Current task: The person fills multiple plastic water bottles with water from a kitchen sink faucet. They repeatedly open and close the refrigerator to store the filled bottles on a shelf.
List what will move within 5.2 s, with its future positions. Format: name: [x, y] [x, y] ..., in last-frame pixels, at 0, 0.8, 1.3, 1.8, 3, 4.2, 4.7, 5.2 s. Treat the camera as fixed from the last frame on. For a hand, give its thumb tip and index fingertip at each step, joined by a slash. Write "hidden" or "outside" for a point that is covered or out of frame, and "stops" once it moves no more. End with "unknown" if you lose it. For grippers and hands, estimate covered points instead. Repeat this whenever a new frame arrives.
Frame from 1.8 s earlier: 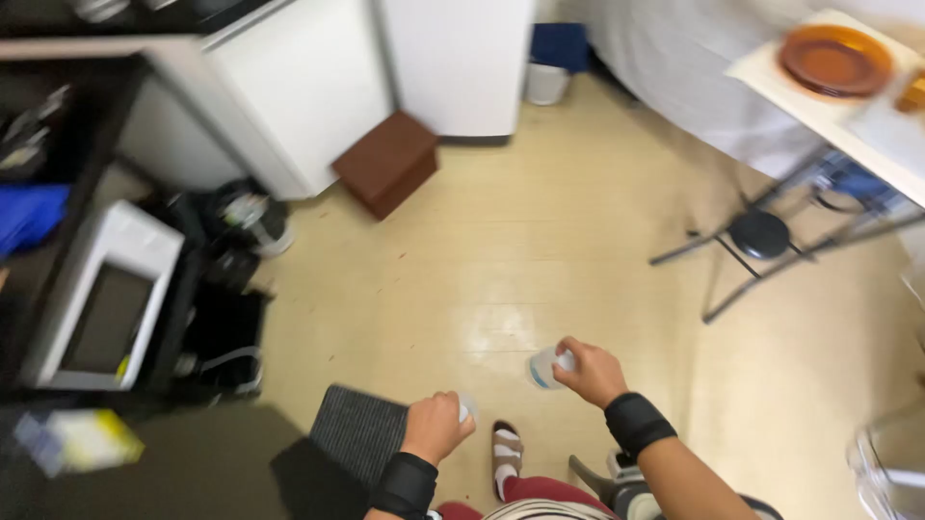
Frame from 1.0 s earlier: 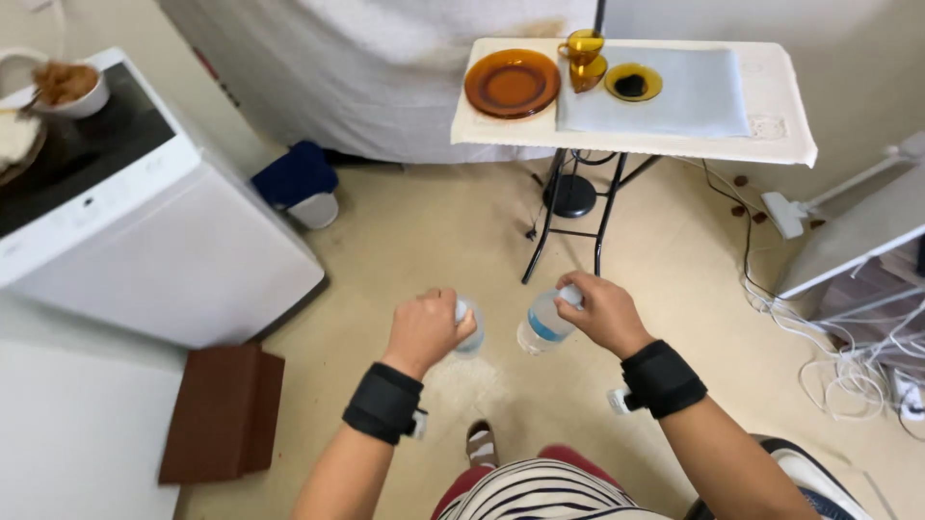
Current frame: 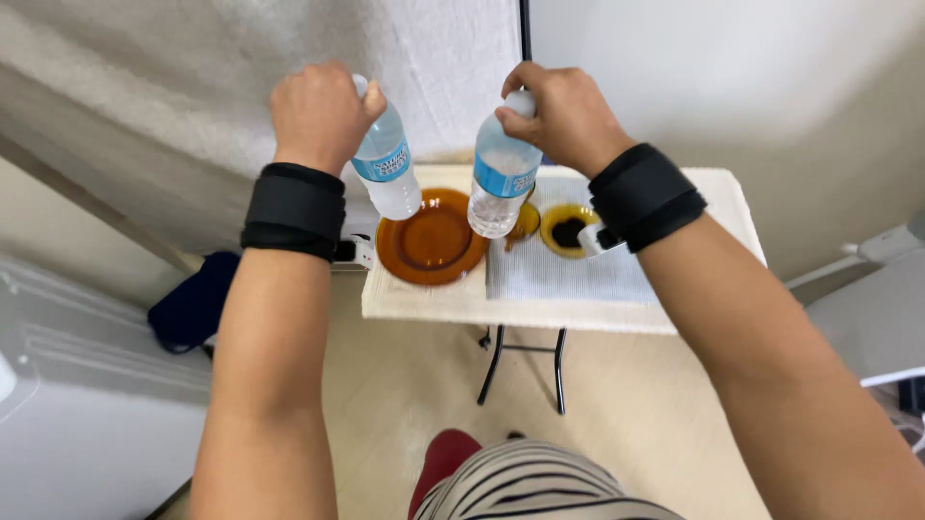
clear plastic water bottle with blue label: [384, 162] [462, 153] [467, 165] [455, 160] hidden hidden hidden hidden
clear plastic water bottle with blue label: [503, 173] [502, 118] [509, 114] [500, 116] outside outside outside outside
white bottle cap: [519, 105] [521, 61] [530, 60] [515, 61] outside outside outside hidden
left hand: [373, 90]/[341, 100] [474, 109]/[450, 104] [481, 122]/[458, 122] [464, 123]/[437, 120] outside unknown
right hand: [499, 112]/[513, 91] [505, 67]/[517, 51] [512, 65]/[526, 51] [496, 69]/[510, 51] outside outside outside outside

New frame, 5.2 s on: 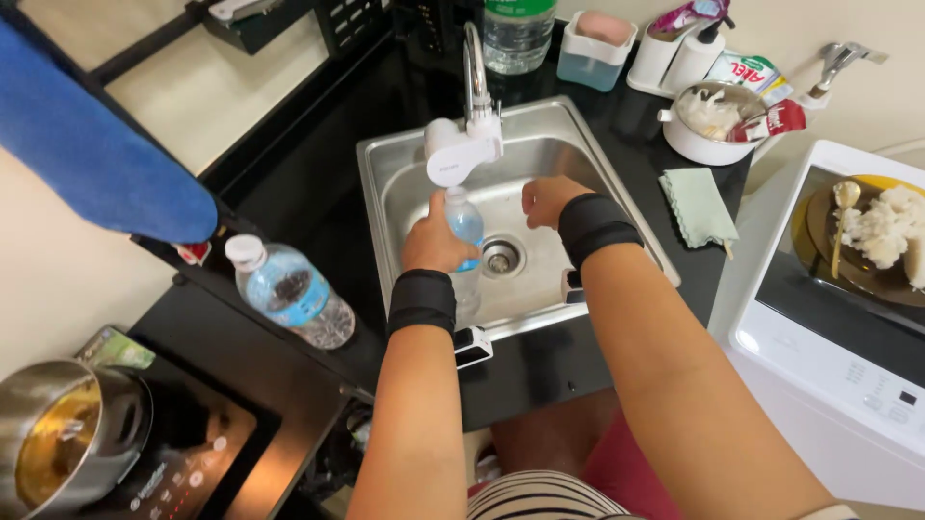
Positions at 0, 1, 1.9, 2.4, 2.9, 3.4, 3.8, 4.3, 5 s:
left hand: [478, 253]/[444, 190] [471, 249]/[436, 195] [471, 247]/[434, 212] [471, 250]/[429, 212] [470, 250]/[428, 215] [473, 251]/[430, 216] [472, 255]/[432, 219] [471, 248]/[430, 217] [467, 252]/[424, 217]
right hand: [532, 228]/[533, 214] [502, 121]/[503, 111] [494, 145]/[482, 127] [516, 132]/[507, 121] [497, 114]/[496, 104] [495, 121]/[493, 117] [497, 126]/[495, 121] [518, 150]/[515, 148] [523, 329]/[519, 310]

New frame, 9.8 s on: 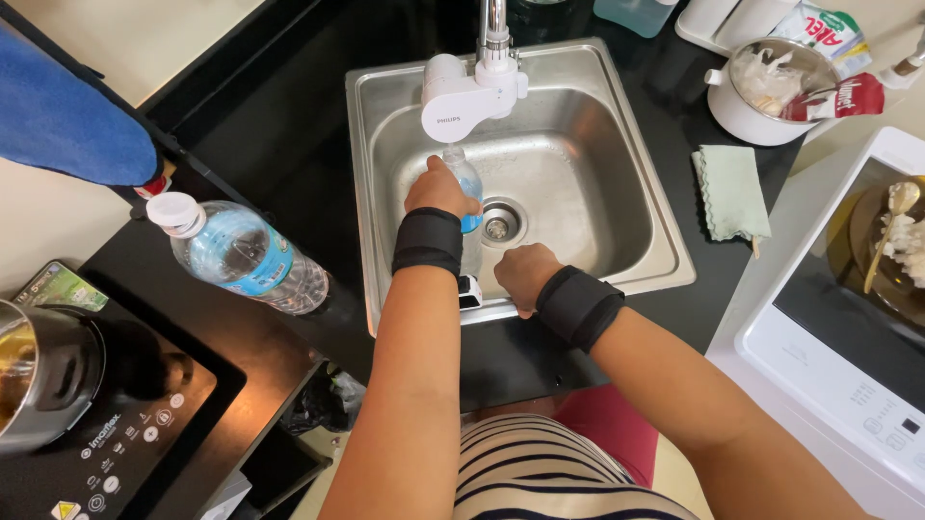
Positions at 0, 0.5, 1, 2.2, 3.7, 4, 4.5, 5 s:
right hand: [534, 310]/[526, 298] [533, 309]/[524, 295] [534, 309]/[527, 296] [533, 311]/[525, 294] [535, 310]/[526, 294] [523, 285]/[523, 277] [522, 69]/[540, 59] [484, 73]/[517, 83]

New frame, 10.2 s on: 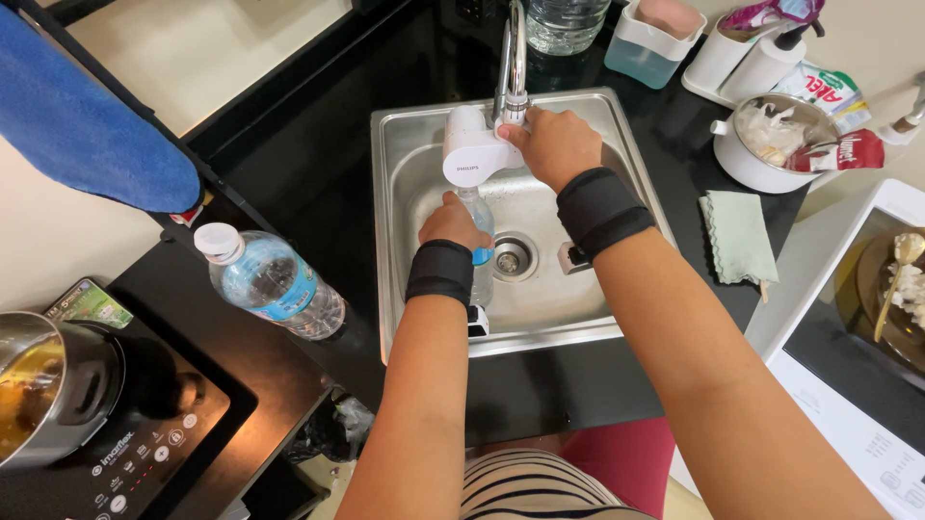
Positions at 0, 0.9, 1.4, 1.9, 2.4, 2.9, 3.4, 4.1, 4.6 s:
white bottle cap: hidden hidden hidden hidden [516, 216] [508, 221] [519, 217] [533, 198] hidden
right hand: [500, 131]/[528, 126] [502, 130]/[528, 126] [543, 143]/[546, 120] [564, 174]/[564, 150] [515, 229]/[484, 188] [513, 232]/[488, 207] [517, 228]/[508, 212] [529, 206]/[520, 203] [603, 94]/[598, 102]

